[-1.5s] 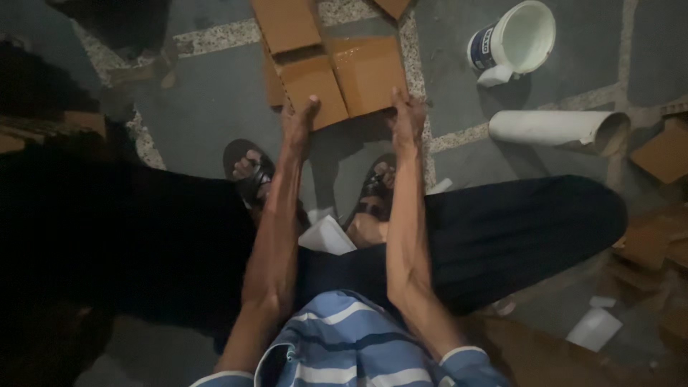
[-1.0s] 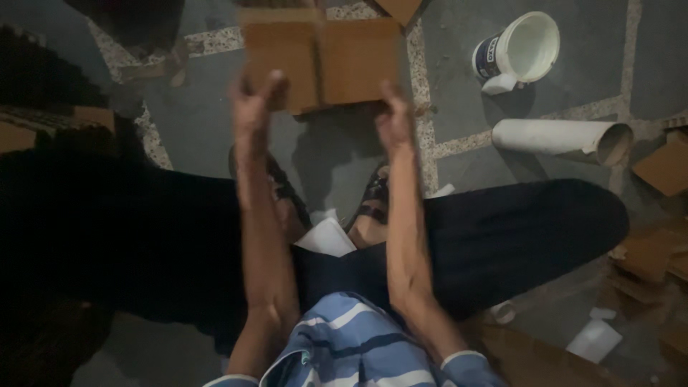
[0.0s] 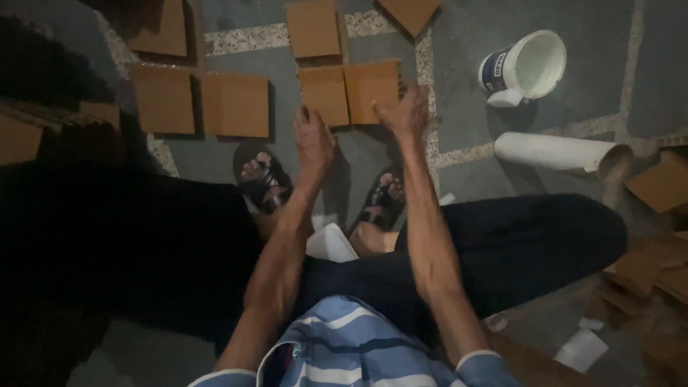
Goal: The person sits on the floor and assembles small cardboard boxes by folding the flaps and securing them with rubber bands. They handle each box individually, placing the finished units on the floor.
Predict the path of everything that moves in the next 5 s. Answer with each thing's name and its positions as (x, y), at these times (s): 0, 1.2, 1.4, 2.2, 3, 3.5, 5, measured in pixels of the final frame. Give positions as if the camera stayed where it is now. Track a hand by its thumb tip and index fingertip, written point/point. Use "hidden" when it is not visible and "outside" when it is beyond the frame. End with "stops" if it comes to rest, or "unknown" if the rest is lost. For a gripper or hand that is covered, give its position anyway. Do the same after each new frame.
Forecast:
three-panel brown cardboard box blank: (331, 84) (378, 60) (382, 78) (362, 143) (359, 158) (355, 138) (350, 144)
left hand: (324, 124)/(312, 108) (315, 27)/(313, 17) (316, 40)/(323, 27) (328, 81)/(342, 55) (357, 80)/(347, 61) (335, 62)/(335, 53) (354, 78)/(340, 51)
right hand: (377, 104)/(412, 79) (351, 110)/(373, 92) (354, 105)/(375, 85) (348, 107)/(372, 79) (334, 97)/(362, 87) (390, 103)/(389, 97) (364, 85)/(367, 83)

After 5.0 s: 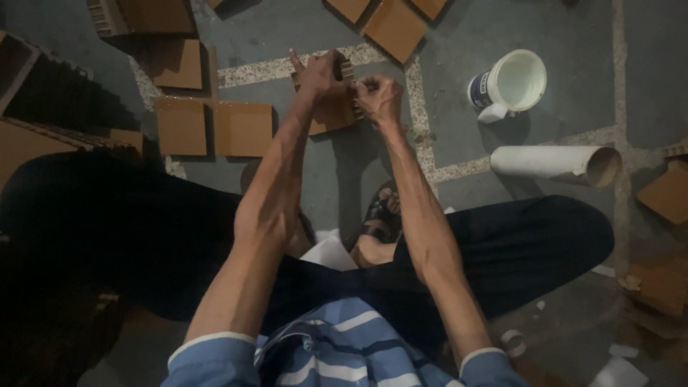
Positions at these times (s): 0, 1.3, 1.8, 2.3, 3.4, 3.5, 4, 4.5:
thin rubber band: (356, 86) hidden hidden hidden (293, 87) (295, 88) hidden hidden
left hand: (351, 81)/(338, 58) (344, 75)/(334, 42) (340, 68)/(335, 58) (347, 80)/(333, 51) (284, 84)/(281, 76) (285, 87)/(281, 76) (254, 83)/(247, 76) (323, 106)/(317, 103)
right hand: (359, 83)/(363, 82) (343, 129)/(376, 91) (348, 81)/(347, 44) (343, 82)/(345, 60) (330, 105)/(341, 62) (330, 105)/(342, 64) (330, 107)/(343, 62) (336, 95)/(369, 69)

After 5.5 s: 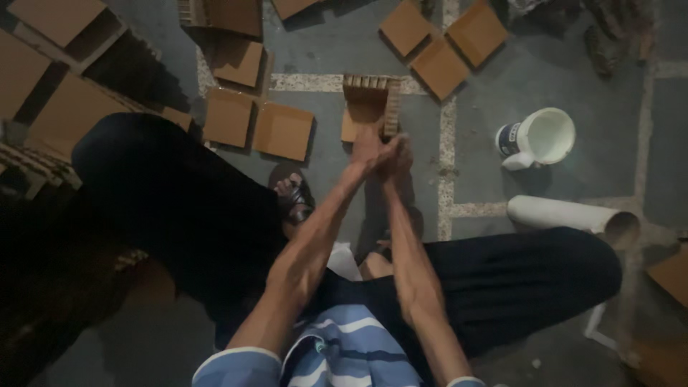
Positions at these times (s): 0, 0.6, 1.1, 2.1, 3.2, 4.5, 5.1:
three-panel brown cardboard box blank: (370, 108) (396, 90) (408, 118) (413, 134) (401, 130) (421, 157) (411, 144)
thin rubber band: hidden (403, 83) (417, 118) (427, 136) (418, 130) (435, 162) (431, 147)
left hand: (400, 135)/(387, 118) (353, 75)/(367, 67) (377, 86)/(388, 83) (399, 115)/(392, 86) (387, 111)/(382, 85) (415, 135)/(391, 91) (401, 121)/(393, 96)
right hand: (383, 135)/(390, 131) (488, 110)/(481, 90) (600, 151)/(592, 54) (607, 179)/(592, 65) (576, 192)/(560, 90) (622, 141)/(603, 50) (601, 185)/(598, 73)

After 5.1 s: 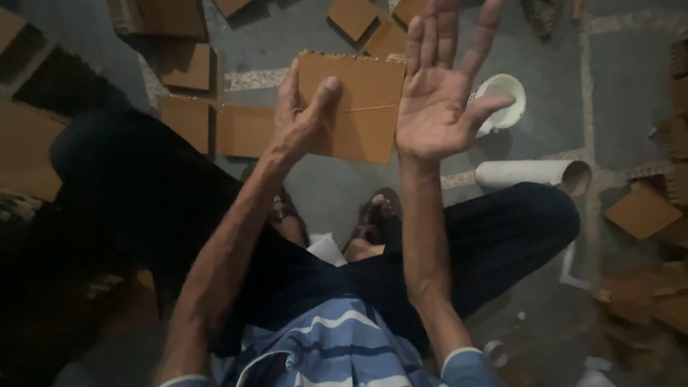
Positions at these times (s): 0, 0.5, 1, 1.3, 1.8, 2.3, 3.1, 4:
three-panel brown cardboard box blank: (349, 108) (346, 110) (340, 84) (353, 102) (374, 129) (373, 129) (366, 128) (359, 117)
thin rubber band: (369, 109) (366, 111) (346, 81) (360, 99) (387, 134) (386, 132) (366, 136) (361, 119)
left hand: (334, 84)/(326, 63) (328, 88)/(324, 65) (301, 69)/(313, 56) (322, 77)/(333, 70) (354, 105)/(352, 68) (354, 109)/(352, 83) (327, 102)/(335, 88) (321, 98)/(329, 84)
right hand: (513, 109)/(495, 7) (501, 134)/(484, 39) (525, 160)/(508, 66) (561, 104)/(535, 3) (588, 50)/outside (566, 30)/outside (451, 129)/(490, 68) (460, 143)/(490, 95)

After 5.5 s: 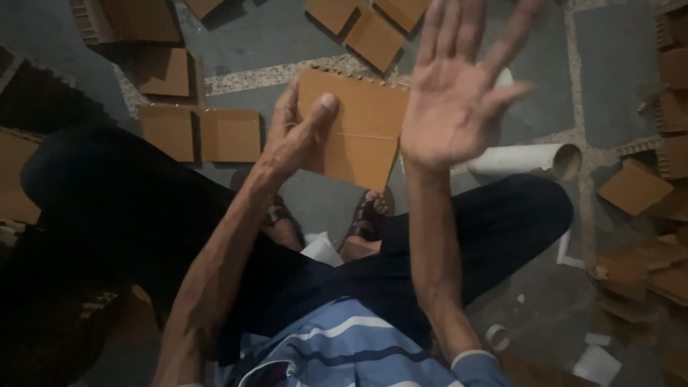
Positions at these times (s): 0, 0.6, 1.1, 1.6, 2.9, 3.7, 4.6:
three-panel brown cardboard box blank: (353, 127) (352, 123) (338, 106) (331, 74) hidden hidden hidden
three-panel brown cardboard box blank: (373, 30) (373, 30) (373, 30) (373, 30) outside (286, 98) (280, 96)
thin rubber band: (364, 137) (366, 133) (337, 106) (313, 83) hidden hidden hidden
left hand: (330, 98)/(334, 71) (329, 95)/(333, 70) (306, 86)/(313, 73) (268, 74)/(297, 66) (323, 102)/(340, 115) (316, 145)/(282, 140) (274, 94)/(251, 77)
right hand: (525, 87)/outside (498, 137)/(526, 34) (447, 209)/(468, 109) (327, 159)/(394, 106) (371, 63)/(387, 12) (348, 118)/(378, 94) (316, 126)/(334, 101)

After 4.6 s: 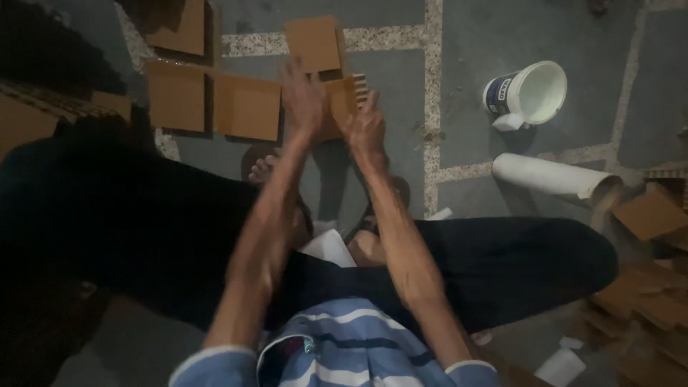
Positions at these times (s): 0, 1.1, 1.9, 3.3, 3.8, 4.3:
three-panel brown cardboard box blank: (329, 91) (330, 98) (333, 110) (351, 138) stops
left hand: (315, 75)/(294, 52) (305, 44)/(307, 43) (326, 93)/(342, 71) (354, 117)/(353, 102) (357, 113)/(353, 93) (356, 111)/(353, 97)
right hand: (351, 116)/(376, 93) (356, 114)/(371, 91) (345, 124)/(371, 94) (414, 144)/(416, 144) (406, 148)/(410, 145) (422, 142)/(423, 140)

